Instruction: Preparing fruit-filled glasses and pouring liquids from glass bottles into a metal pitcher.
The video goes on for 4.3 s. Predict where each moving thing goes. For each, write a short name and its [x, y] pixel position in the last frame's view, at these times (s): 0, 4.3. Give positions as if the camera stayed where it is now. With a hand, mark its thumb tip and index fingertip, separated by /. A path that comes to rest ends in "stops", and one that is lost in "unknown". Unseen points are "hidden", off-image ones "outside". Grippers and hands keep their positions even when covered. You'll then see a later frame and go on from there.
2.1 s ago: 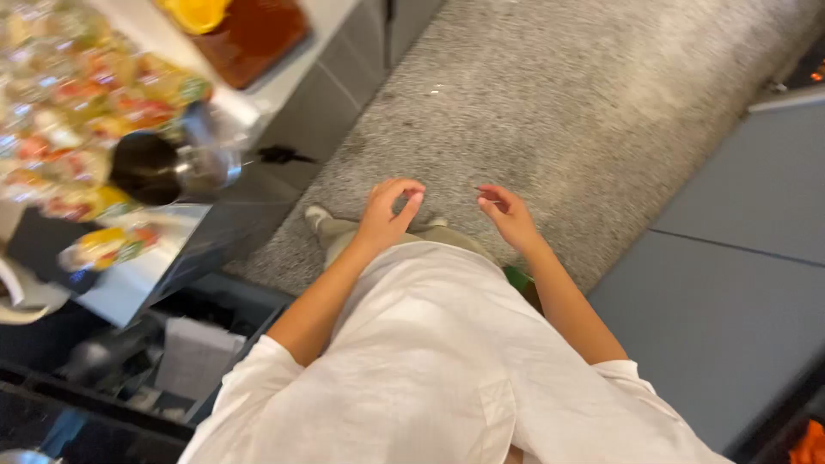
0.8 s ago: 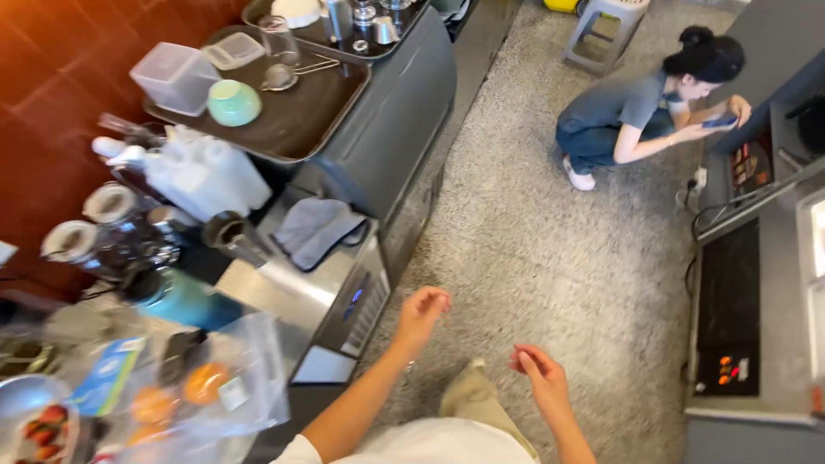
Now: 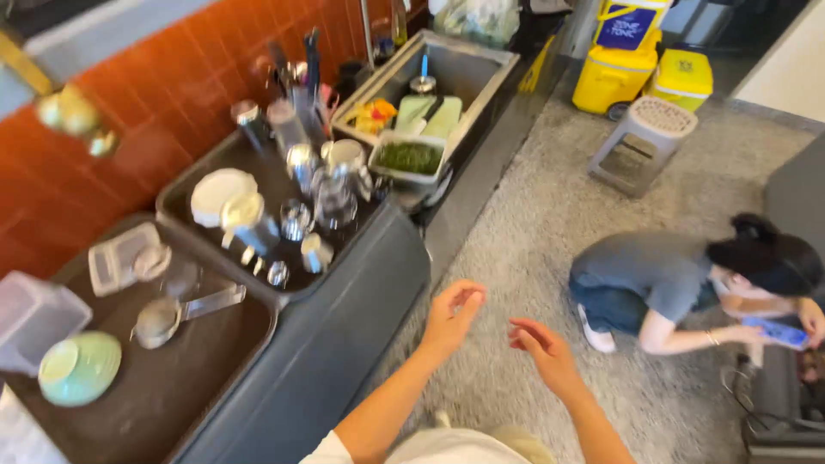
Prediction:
left hand: [477, 298]/[480, 292] outside
right hand: [522, 335]/[513, 323] outside

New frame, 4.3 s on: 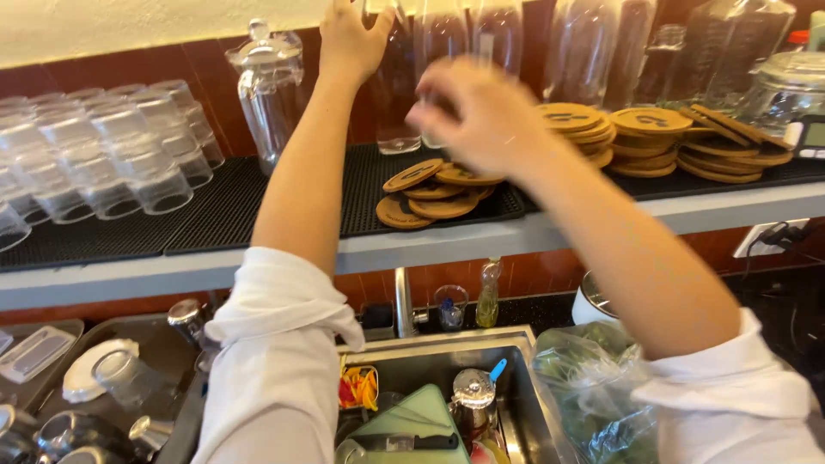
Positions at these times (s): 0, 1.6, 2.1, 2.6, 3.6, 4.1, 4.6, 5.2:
clear swing-top glass bottle: [393, 77] hidden outside outside outside outside outside outside
right hand: [415, 116]/[426, 87] outside outside outside outside outside outside outside

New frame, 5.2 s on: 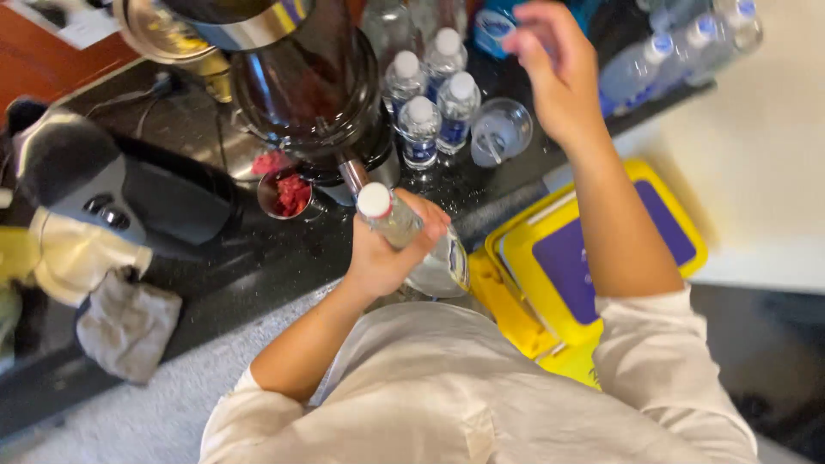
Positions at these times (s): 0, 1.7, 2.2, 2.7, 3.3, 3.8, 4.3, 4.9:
clear swing-top glass bottle: [415, 242] [532, 204] [595, 178] [588, 150] [568, 146] [552, 263] stops
clear swing-top glass bottle: [438, 15] hidden [718, 97] [674, 91] [653, 96] [630, 203] stops
clear swing-top glass bottle: [389, 28] [389, 28] [389, 28] [389, 28] [389, 28] [389, 28] [389, 28] outside
left hand: [439, 228]/[425, 220] [551, 185]/[541, 187] [614, 155]/[603, 159] [601, 121]/[598, 125] [581, 121]/[568, 109] [645, 293]/[606, 265] [810, 77]/[799, 1] outside

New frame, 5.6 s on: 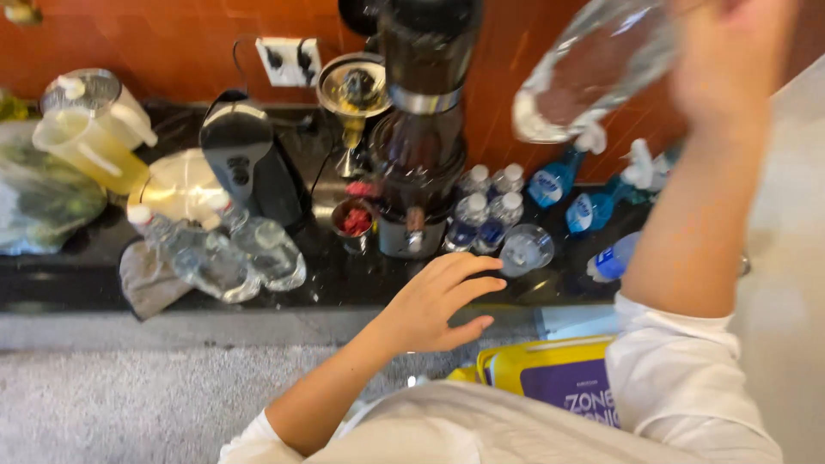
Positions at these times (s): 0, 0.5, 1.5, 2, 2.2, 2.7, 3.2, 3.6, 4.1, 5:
clear swing-top glass bottle: [200, 258] [200, 258] [385, 291] [354, 294] [322, 295] [266, 330] [208, 327] [180, 290] [169, 268] [85, 329]
clear swing-top glass bottle: [264, 245] [264, 245] [435, 289] [426, 246] [389, 215] [223, 164] [61, 147] outside outside outside
clear swing-top glass bottle: [599, 67] [540, 183] [456, 345] [457, 292] [430, 263] [308, 208] [174, 180] [98, 157] [81, 145] outside
left hand: [488, 317]/[499, 279] [353, 297]/[337, 275] [408, 262]/[396, 266] [370, 265]/[357, 275] [339, 267]/[326, 276] [267, 308]/[257, 320] [212, 303]/[207, 317] [197, 274]/[190, 283] [191, 259]/[177, 266] [85, 312]/[79, 326]

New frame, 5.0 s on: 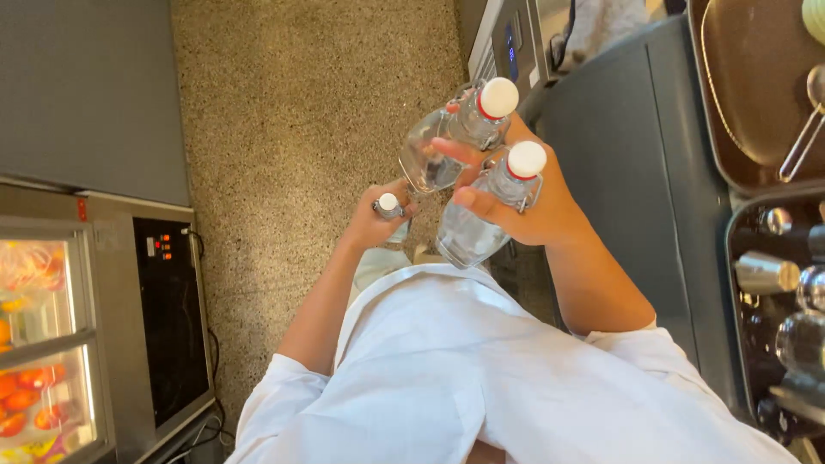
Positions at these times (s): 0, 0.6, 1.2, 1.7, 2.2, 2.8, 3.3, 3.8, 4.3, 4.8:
clear swing-top glass bottle: [393, 219] [400, 133] outside outside outside outside outside outside stops
clear swing-top glass bottle: [451, 139] [485, 17] outside outside outside outside outside outside outside outside
clear swing-top glass bottle: [487, 210] [477, 33] outside outside outside outside outside outside outside outside
left hand: [416, 209]/[400, 208] [421, 108]/[403, 104] outside outside outside outside outside outside outside outside
right hand: [460, 197]/[468, 104] [460, 2]/outside outside outside outside outside outside outside outside outside

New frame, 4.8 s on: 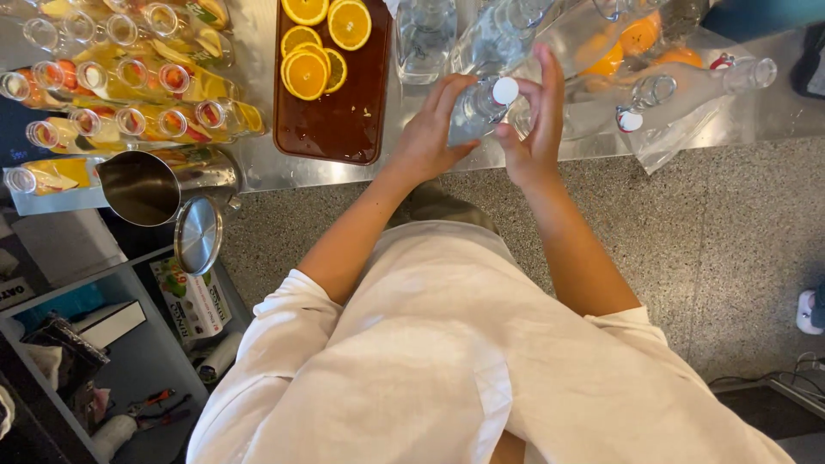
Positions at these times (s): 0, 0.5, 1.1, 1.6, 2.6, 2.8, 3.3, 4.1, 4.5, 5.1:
clear swing-top glass bottle: [480, 110] [479, 101] [471, 91] [428, 144] [279, 194] [267, 194] [270, 186] [256, 158] [246, 160] [274, 182]
steel pitcher with hinged lid: [168, 183] [168, 183] [168, 183] [168, 183] [196, 203] [200, 221] [190, 204] [213, 199] [200, 204] [275, 207]
left hand: [475, 147]/[472, 79] [472, 147]/[471, 76] [472, 124]/[460, 58] [424, 204]/[383, 123] [165, 236]/[112, 197] [154, 225]/[120, 197] [123, 208]/[128, 185] [233, 268]/[184, 247] [234, 269]/[161, 235] [244, 228]/[222, 211]
right hand: [480, 132]/[529, 56] [484, 112]/[530, 40] [493, 124]/[529, 80] [402, 193]/[416, 126] [295, 230]/[293, 166] [293, 227]/[276, 165] [301, 217]/[259, 149] [292, 193]/[232, 131] [286, 187]/[208, 134] [306, 197]/[233, 164]

